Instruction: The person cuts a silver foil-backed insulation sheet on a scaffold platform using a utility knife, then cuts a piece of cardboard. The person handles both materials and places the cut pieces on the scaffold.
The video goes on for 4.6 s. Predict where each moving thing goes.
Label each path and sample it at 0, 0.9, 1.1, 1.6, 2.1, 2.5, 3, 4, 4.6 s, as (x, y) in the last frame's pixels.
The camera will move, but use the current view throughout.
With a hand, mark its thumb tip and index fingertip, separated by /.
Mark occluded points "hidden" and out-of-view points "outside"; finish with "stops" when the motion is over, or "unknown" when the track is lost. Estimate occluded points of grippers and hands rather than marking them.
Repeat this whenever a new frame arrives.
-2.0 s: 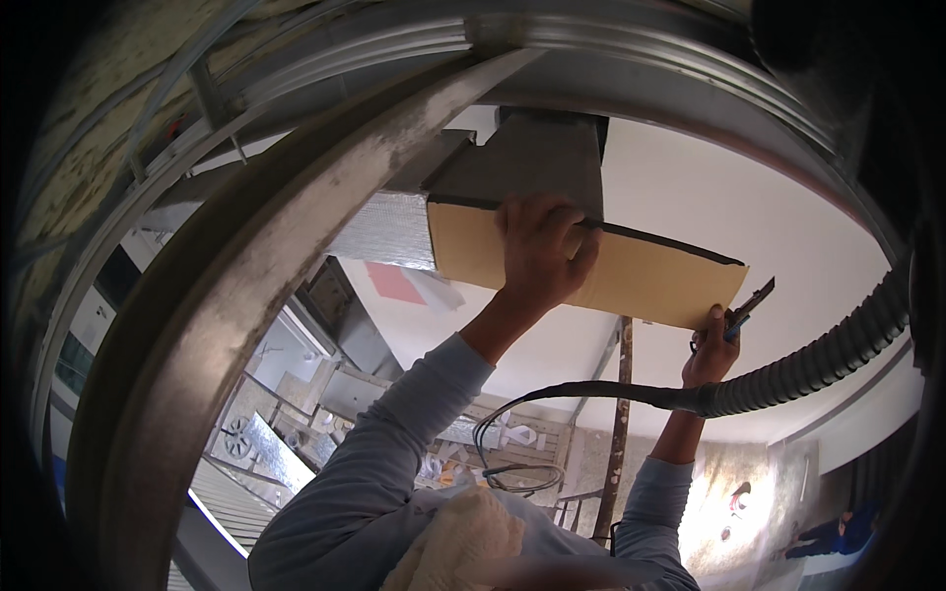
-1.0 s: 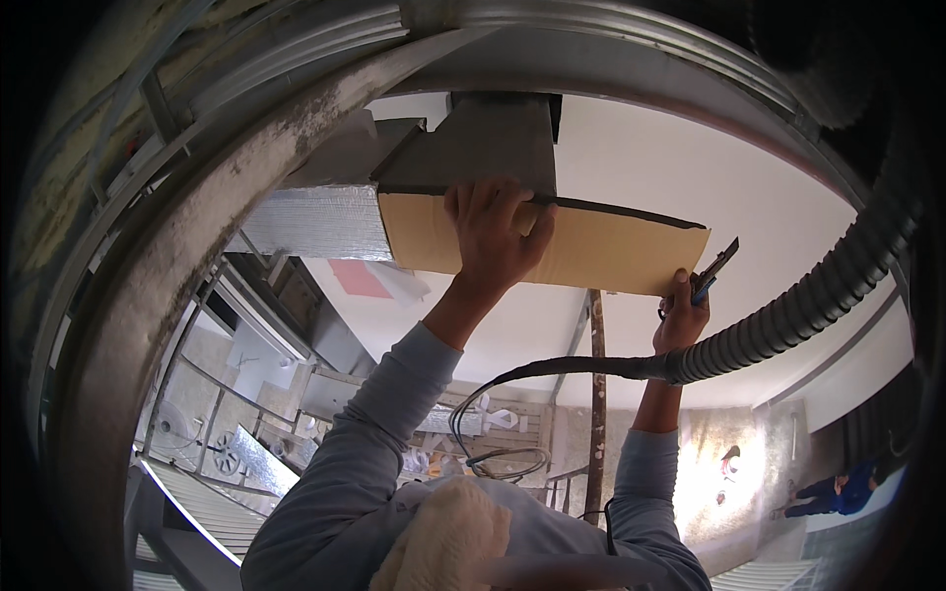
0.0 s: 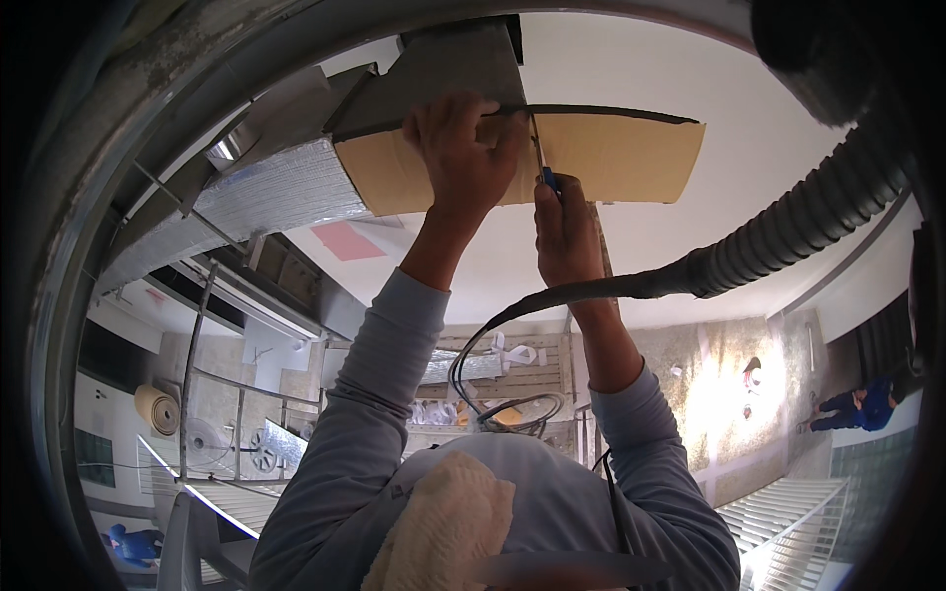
long insulation strip with tan backing and foil face: (520, 157) (518, 157) (518, 157) (520, 155) (515, 156) (562, 217) (562, 234) (509, 282) (535, 292)
blue utility knife: (547, 174) (541, 164) (540, 163) (556, 227) (664, 231) (731, 237) (727, 246) (675, 255) (688, 275)
left hand: (516, 120)/(495, 110) (517, 119)/(497, 108) (518, 118)/(498, 107) (518, 116)/(494, 107) (509, 123)/(491, 101) (538, 212)/(525, 161) (498, 232)/(490, 190) (443, 279)/(436, 250) (471, 325)/(471, 319)
right hand: (541, 188)/(545, 190) (536, 178)/(537, 191) (537, 176)/(536, 188) (550, 240)/(543, 241) (657, 159)/(673, 165) (708, 227)/(710, 232) (716, 241)/(710, 241) (661, 252)/(655, 256) (669, 283)/(667, 278)

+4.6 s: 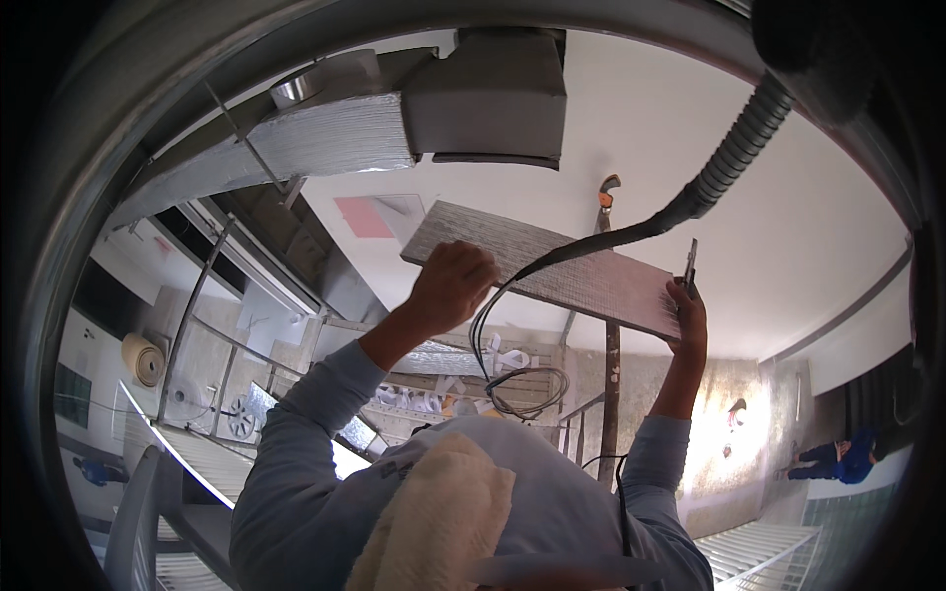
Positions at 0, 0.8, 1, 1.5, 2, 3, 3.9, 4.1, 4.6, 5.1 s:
long insulation strip with tan backing and foil face: (550, 269) (570, 192) (561, 206) (566, 145) (568, 117) (558, 127) (522, 139) (516, 131) (508, 128) (508, 123)
blue utility knife: (689, 279) (733, 225) (725, 226) (701, 211) (704, 184) (696, 184) hidden hidden hidden hidden
left hand: (490, 286)/(492, 277) (498, 233)/(510, 202) (491, 240)/(502, 213) (489, 141)/(474, 108) (476, 103)/(472, 58) (459, 137)/(472, 55) (504, 148)/(518, 94) (503, 143)/(514, 91) (495, 139)/(503, 85) (494, 135)/(508, 77)
right hand: (671, 283)/(669, 281) (707, 229)/(716, 210) (703, 228)/(708, 211) (722, 179)/(700, 170) (678, 167)/(683, 164) (667, 173)/(675, 168) (686, 177)/(683, 171) (684, 181)/(679, 176) (683, 181)/(672, 176) (677, 185)/(662, 184)

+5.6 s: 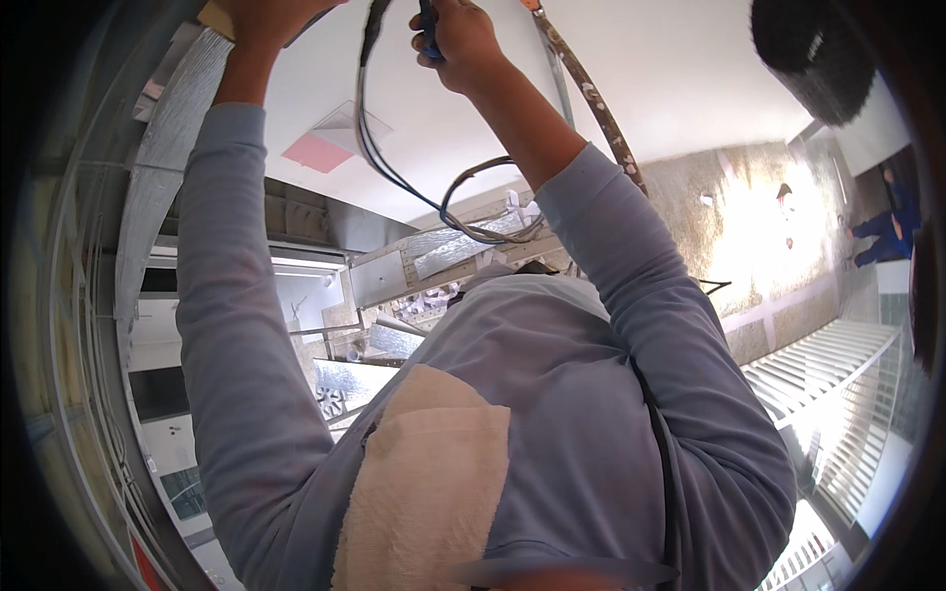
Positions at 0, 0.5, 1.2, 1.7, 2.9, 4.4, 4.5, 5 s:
long insulation strip with tan backing and foil face: (216, 18) hidden hidden (236, 38) hidden (447, 369) (444, 369) (418, 360)
blue utility knife: (429, 22) (421, 33) (427, 11) outside (565, 114) (535, 243) (539, 234) (471, 204)
left hand: outside outside outside outside outside (471, 364)/(451, 394) (465, 362)/(447, 392) (433, 351)/(423, 381)
right hand: outside/(419, 5) outside/(405, 2) outside outside (562, 81)/(552, 89) (521, 240)/(534, 248) (526, 232)/(537, 240) (457, 200)/(467, 202)

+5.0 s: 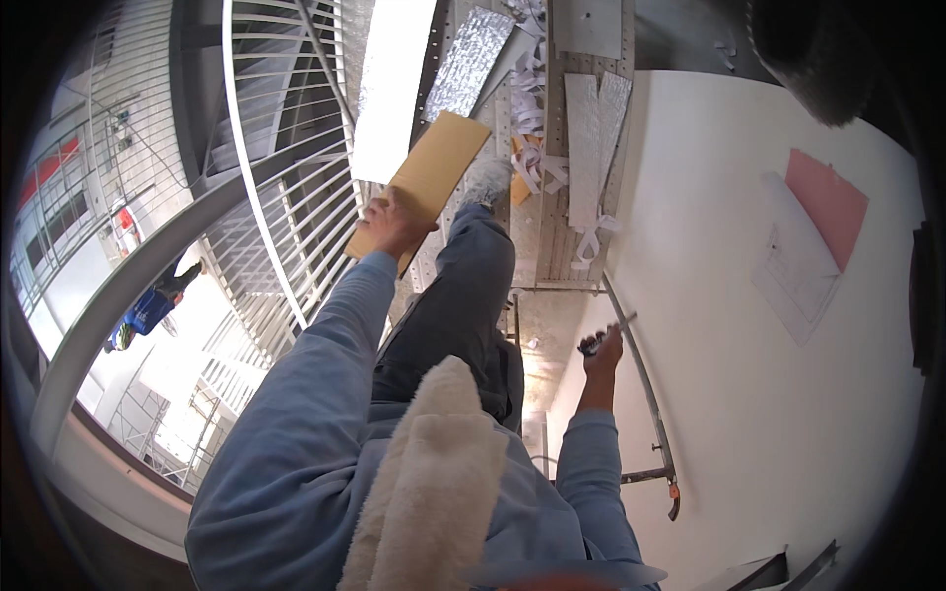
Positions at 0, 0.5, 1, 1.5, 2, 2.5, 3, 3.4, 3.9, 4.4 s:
long insulation strip with tan backing and foil face: (423, 183) (398, 167) (406, 114) (434, 227) (452, 227) (481, 211) (515, 134) (530, 62) (523, 4) outside
blue utility knife: (600, 338) (624, 255) (678, 133) (706, 253) (768, 259) (761, 258) (752, 273) (748, 279) (721, 83) outside
left hand: (434, 229)/(387, 188) (411, 210)/(364, 175) (423, 167)/(374, 146) (464, 248)/(415, 252) (490, 246)/(441, 252) (508, 235)/(458, 232) (535, 168)/(485, 151) (542, 107)/(494, 73) (552, 47)/(494, 27) (589, 13)/(529, 5)
right hand: (616, 325)/(607, 328) (618, 246)/(615, 257) (666, 138)/(668, 145) (698, 250)/(699, 255) (762, 251)/(757, 246) (754, 258)/(750, 253) (747, 271)/(742, 267) (743, 280)/(737, 279) (719, 89)/(718, 97) outside

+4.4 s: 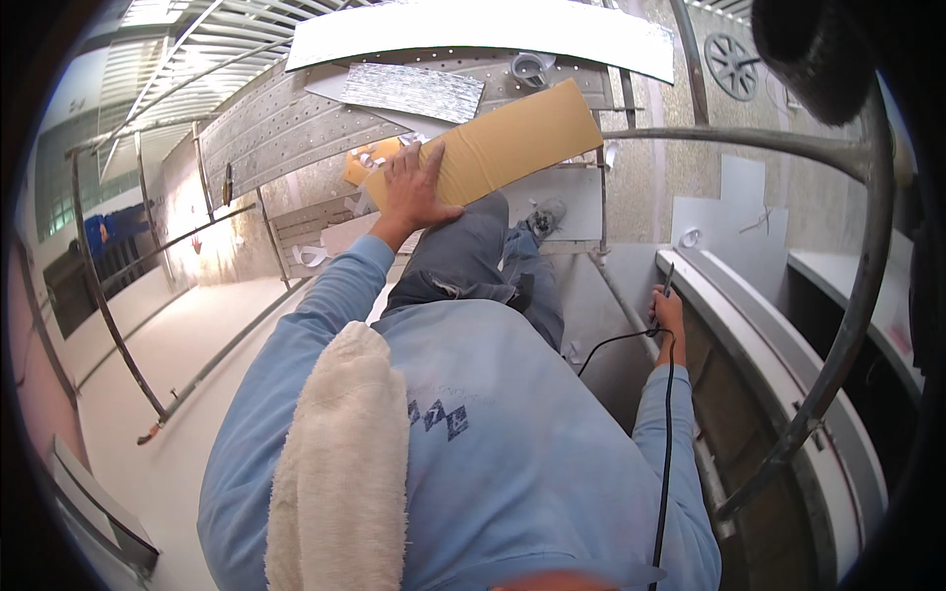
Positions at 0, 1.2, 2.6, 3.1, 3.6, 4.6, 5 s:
long insulation strip with tan backing and foil face: (485, 152) (440, 293) (415, 249) (395, 224) (373, 148) (378, 119) (380, 111)
blue utility knife: (665, 291) (600, 251) hidden hidden (553, 131) (535, 143) (504, 133)
shorter silver foil insulation piece with tan backing: (414, 92) (414, 92) (405, 87) (407, 87) (485, 67) (482, 81) (449, 84)
left hand: (456, 208)/(439, 143) (481, 319)/(429, 325) (467, 285)/(424, 288) (449, 260)/(404, 259) (411, 190)/(366, 170) (394, 168)/(365, 136) (397, 149)/(375, 112)
right hand: (653, 290)/(651, 288) (597, 266)/(602, 256) (454, 116)/(458, 77) (465, 116)/(459, 70) (525, 141)/(543, 93) (509, 156)/(534, 115) (483, 156)/(501, 108)

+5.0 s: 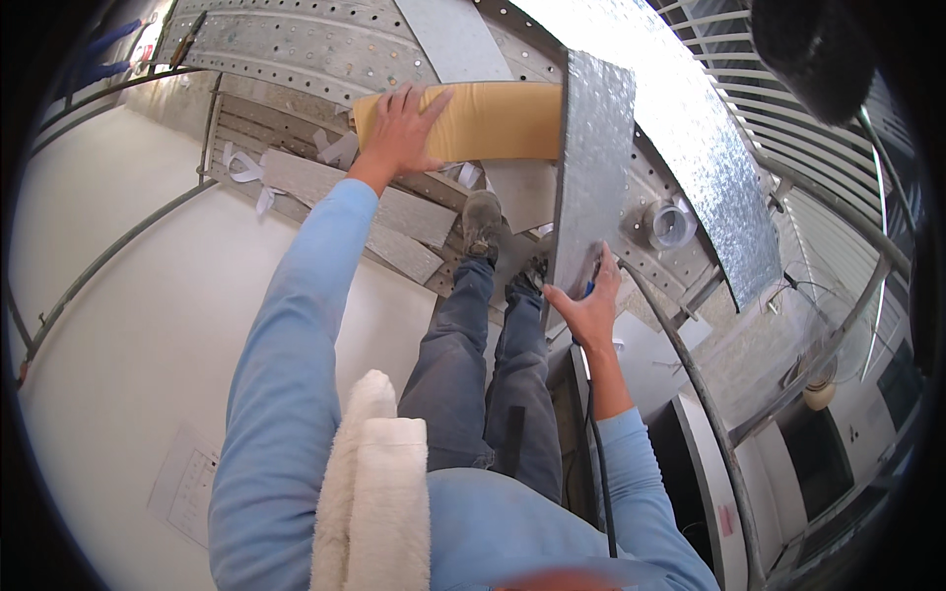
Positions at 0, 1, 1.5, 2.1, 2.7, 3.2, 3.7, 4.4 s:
long insulation strip with tan backing and foil face: (473, 121) (487, 100) stops
blue utility knife: (590, 285) (524, 214) (490, 181) (503, 164) (531, 252) (574, 294) (457, 189) (455, 172)
shorter silver foil insulation piece with tan backing: (593, 174) (449, 119) (405, 127) (398, 128) (230, 185) (307, 267) (399, 155) (407, 109)
left hand: (436, 159)/(451, 90) (406, 147)/(382, 105) (384, 117)/(380, 106) (378, 113)/(375, 101) (198, 199)/(204, 190) (278, 272)/(280, 261) (372, 157)/(369, 136) (386, 101)/(388, 92)
right hand: (547, 291)/(609, 245) (430, 228)/(486, 175) (457, 178)/(507, 161) (484, 158)/(518, 148) (513, 244)/(520, 240) (553, 286)/(560, 284) (434, 184)/(449, 182) (441, 159)/(451, 162)

